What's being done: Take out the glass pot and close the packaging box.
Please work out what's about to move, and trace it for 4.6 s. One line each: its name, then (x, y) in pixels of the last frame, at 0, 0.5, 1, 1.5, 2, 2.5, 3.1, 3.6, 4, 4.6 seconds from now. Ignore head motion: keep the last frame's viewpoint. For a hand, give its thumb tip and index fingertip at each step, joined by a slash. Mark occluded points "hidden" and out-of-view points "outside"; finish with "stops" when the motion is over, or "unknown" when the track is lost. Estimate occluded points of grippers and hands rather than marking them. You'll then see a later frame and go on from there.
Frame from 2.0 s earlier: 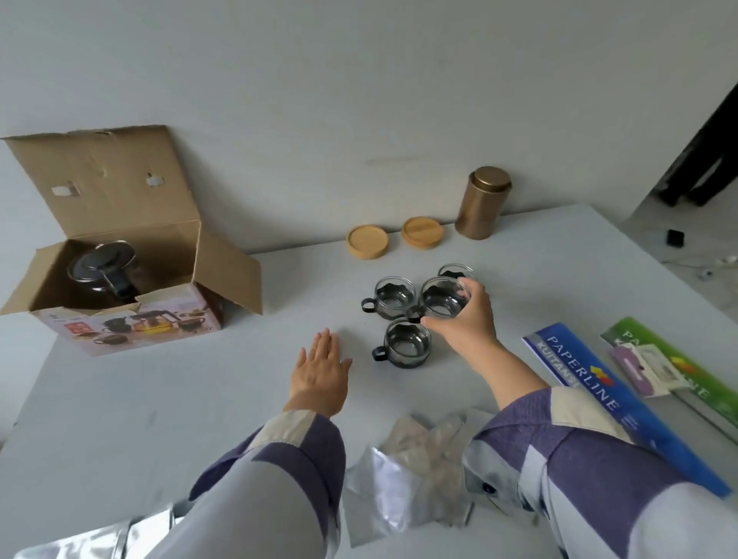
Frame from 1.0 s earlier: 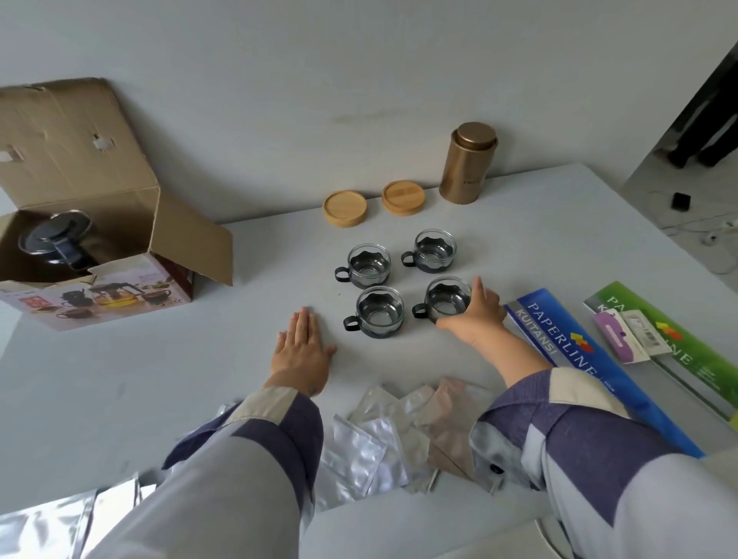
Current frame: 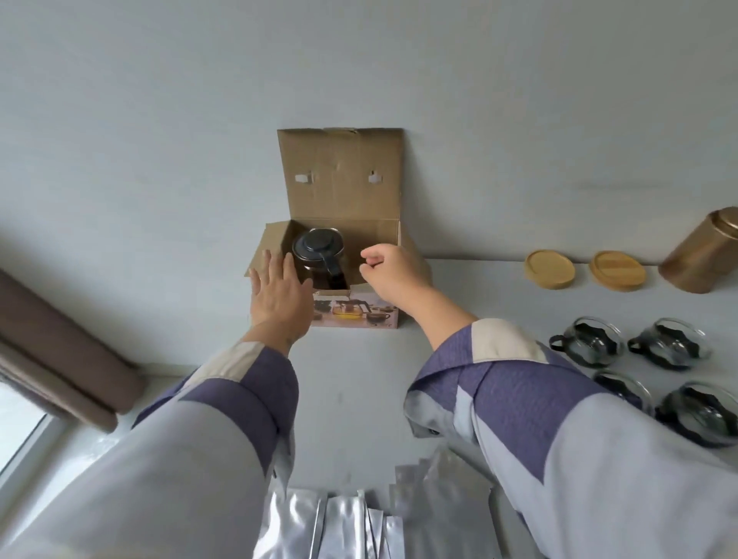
glass teapot with black lid: (319, 256) (317, 253) (335, 238) (449, 234) (478, 283) (470, 280) stops
left hand: (306, 274)/(285, 250) (302, 276)/(277, 253) (302, 278)/(279, 256) (301, 285)/(286, 261) (304, 279)/(279, 257) (304, 279)/(280, 256) (290, 276)/(265, 256) (300, 277)/(275, 253) (253, 269)/(230, 274) (302, 267)/(292, 244)
right hand: (362, 265)/(360, 253) (318, 263)/(338, 269) (354, 223)/(363, 233) (469, 226)/(478, 238) (489, 288)/(500, 298) (477, 268)/(497, 268) (413, 272)/(413, 276) (394, 252)/(396, 223) (361, 280)/(354, 262) (372, 221)/(372, 198)

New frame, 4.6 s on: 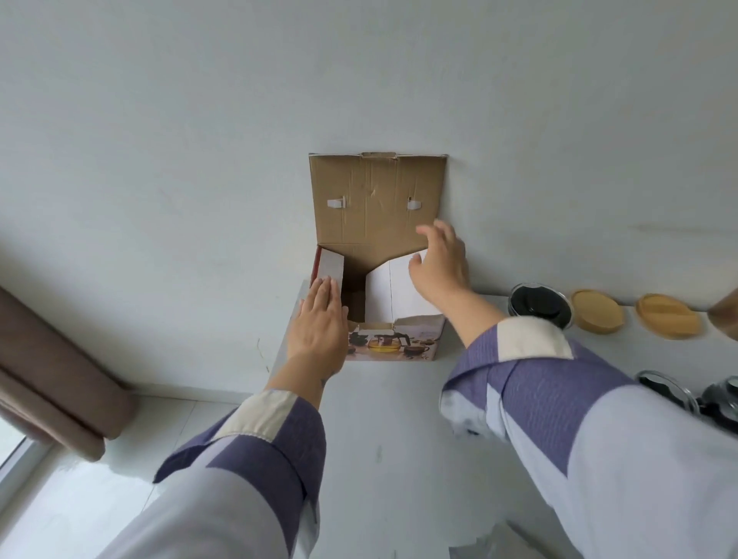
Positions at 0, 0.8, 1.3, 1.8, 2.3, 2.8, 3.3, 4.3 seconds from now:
left hand: (343, 302)/(330, 274) (343, 304)/(331, 275) (350, 308)/(309, 280) (311, 303)/(307, 278) (313, 298)/(323, 276) (317, 309)/(327, 285) (321, 309)/(329, 280) (319, 319)/(328, 278)
right hand: (420, 254)/(420, 228) (445, 171)/(432, 165) (442, 275)/(430, 239) (436, 308)/(421, 281) (435, 308)/(419, 284) (437, 312)/(421, 290) (396, 341)/(395, 319) (389, 315)/(388, 312)

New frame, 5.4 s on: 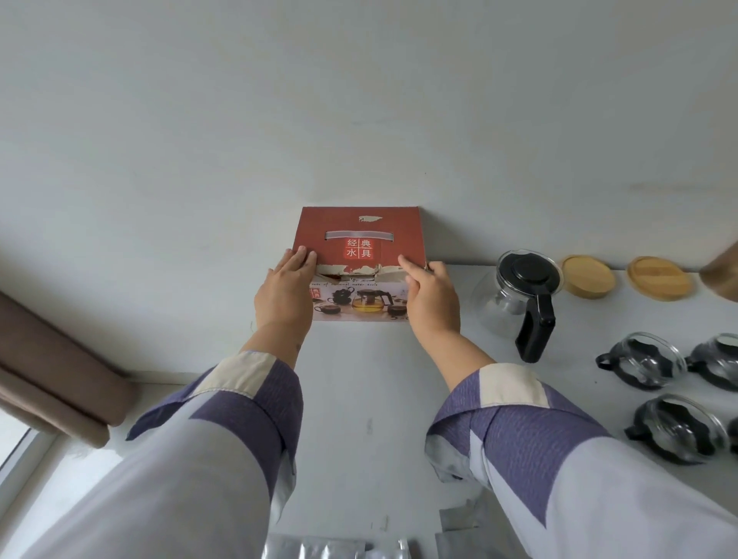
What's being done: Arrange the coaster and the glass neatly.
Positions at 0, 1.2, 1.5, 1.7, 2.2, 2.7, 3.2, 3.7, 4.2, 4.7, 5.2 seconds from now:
glass cup with black handle: (678, 429) (678, 429) (678, 429) (678, 429) (678, 429) (678, 429) (678, 429) (678, 429) (679, 425) (717, 381) (632, 260)
red cardboard packaging box: (361, 263) (376, 261) stops
round bamboo coaster: (588, 275) (588, 275) (587, 273) (580, 273) (617, 290) (612, 313) (607, 317) (661, 324) stops
left hand: (292, 276)/(308, 243) (586, 374)/(577, 340) (587, 385)/(571, 352) (583, 386)/(570, 351) (593, 390)/(577, 355) (592, 388)/(575, 353) (590, 387)/(574, 353) (592, 385)/(573, 351) (594, 387)/(572, 352) (594, 389)/(574, 353) (597, 384)/(574, 352)
right hand: (414, 275)/(403, 252) (658, 312)/(640, 295) (583, 292)/(601, 268) (568, 291)/(587, 266) (613, 303)/(613, 291) (610, 333)/(610, 312) (596, 329)/(608, 306) (676, 406)/(701, 357) (650, 438)/(714, 398) (687, 396)/(736, 357) (609, 272)/(633, 252)

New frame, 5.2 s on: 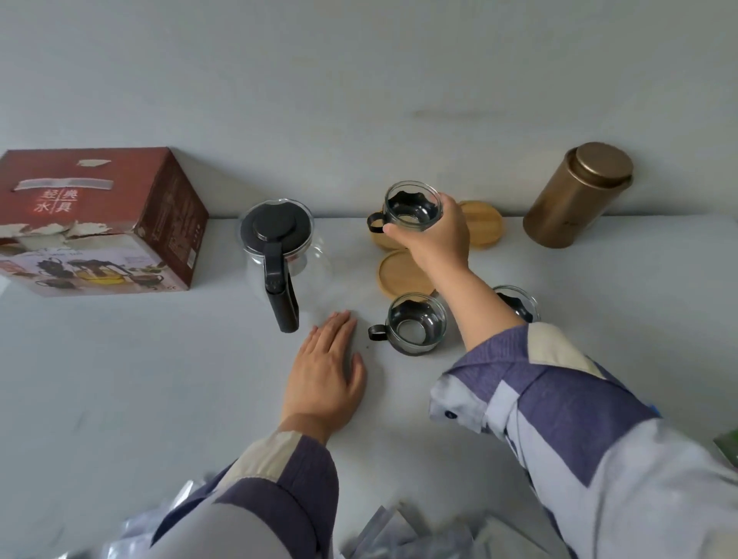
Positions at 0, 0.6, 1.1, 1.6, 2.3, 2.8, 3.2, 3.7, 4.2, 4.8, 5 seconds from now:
glass cup with black handle: (416, 324) (416, 324) (416, 324) (415, 324) (414, 260) (412, 271) (404, 277) stops
round bamboo coaster: (481, 222) (481, 222) (481, 222) (481, 222) (481, 222) (481, 222) (481, 222) (481, 222) (477, 221) (521, 246) (510, 267)
left hand: (358, 353)/(353, 317) (356, 354)/(352, 318) (358, 354)/(352, 318) (357, 354)/(351, 319) (359, 353)/(353, 318) (360, 355)/(354, 319) (360, 355)/(353, 320) (442, 360)/(436, 330) (441, 357)/(439, 322) stops
right hand: (383, 224)/(422, 199) (368, 230)/(415, 206) (395, 280)/(447, 236) (386, 337)/(446, 310) (391, 275)/(437, 248) (378, 297)/(447, 257) (398, 308)/(460, 262) (492, 259)/(514, 237) (455, 242)/(504, 212) (501, 269)/(516, 250) (499, 290)/(519, 249)

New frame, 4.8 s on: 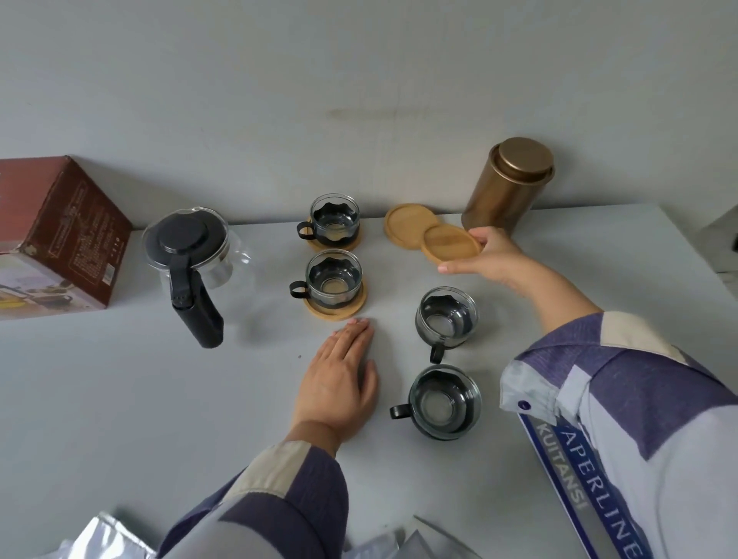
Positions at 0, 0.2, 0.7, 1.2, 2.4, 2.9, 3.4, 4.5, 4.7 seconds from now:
glass cup with black handle: (444, 402) (444, 402) (444, 402) (444, 402) (484, 320) (420, 223) (413, 213) stops
glass cup with black handle: (446, 317) (446, 317) (446, 317) (446, 317) (446, 317) (446, 317) (446, 317) (444, 298) (442, 268)
round bamboo coaster: (450, 244) (445, 266) (428, 274) (440, 282) stops
left hand: (372, 361)/(370, 325) (372, 362)/(369, 326) (372, 363)/(368, 325) (372, 360)/(367, 327) (391, 366)/(371, 323) stops
right hand: (431, 269)/(450, 248) (434, 290)/(454, 246) (433, 288)/(438, 249) (483, 337)/(469, 300) (458, 356)/(487, 296) (402, 243)/(426, 210) (422, 241)/(450, 203) (421, 327)/(451, 284) (414, 287)/(457, 258)

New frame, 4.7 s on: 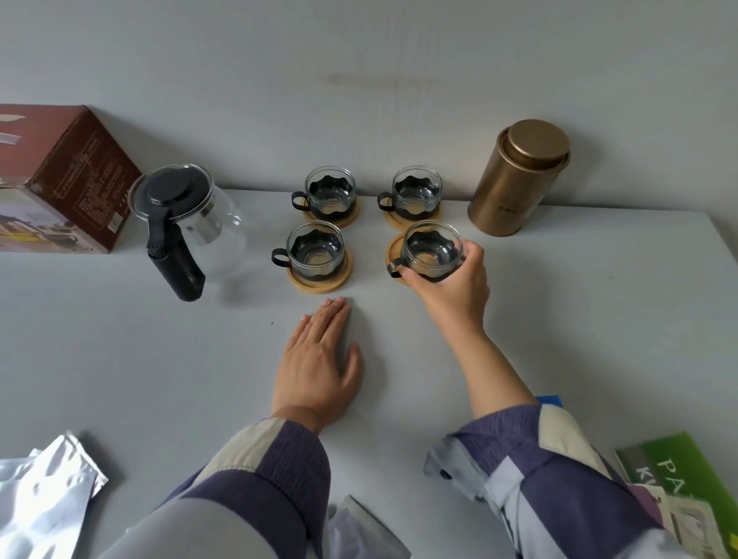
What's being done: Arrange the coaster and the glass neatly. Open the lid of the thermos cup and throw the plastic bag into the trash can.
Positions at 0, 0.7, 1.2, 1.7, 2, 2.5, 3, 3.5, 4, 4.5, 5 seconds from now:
glass cup with black handle: (431, 251) (416, 253) stops
round bronze thermos lid: (536, 142) (536, 142) (536, 142) (536, 142) (533, 141) (522, 140) (557, 127) (522, 270) (512, 276) (524, 282) (524, 282)
left hand: (357, 342)/(345, 298) (357, 343)/(347, 300) (358, 345)/(347, 299) (483, 233)/(465, 199) (533, 196)/(478, 157) (545, 189)/(504, 144) (540, 197)/(501, 148) (539, 199)/(499, 150) (547, 196)/(493, 141) (466, 262)/(443, 215) outside/(224, 467)
right hand: (398, 268)/(453, 244) (388, 279)/(456, 246) (398, 306)/(467, 257) (566, 187)/(563, 168) (524, 133)/(514, 110) (510, 143)/(507, 122) (560, 108)/(547, 90) (508, 279)/(532, 262) (489, 289)/(512, 263) (472, 342)/(489, 301) outside/(360, 471)

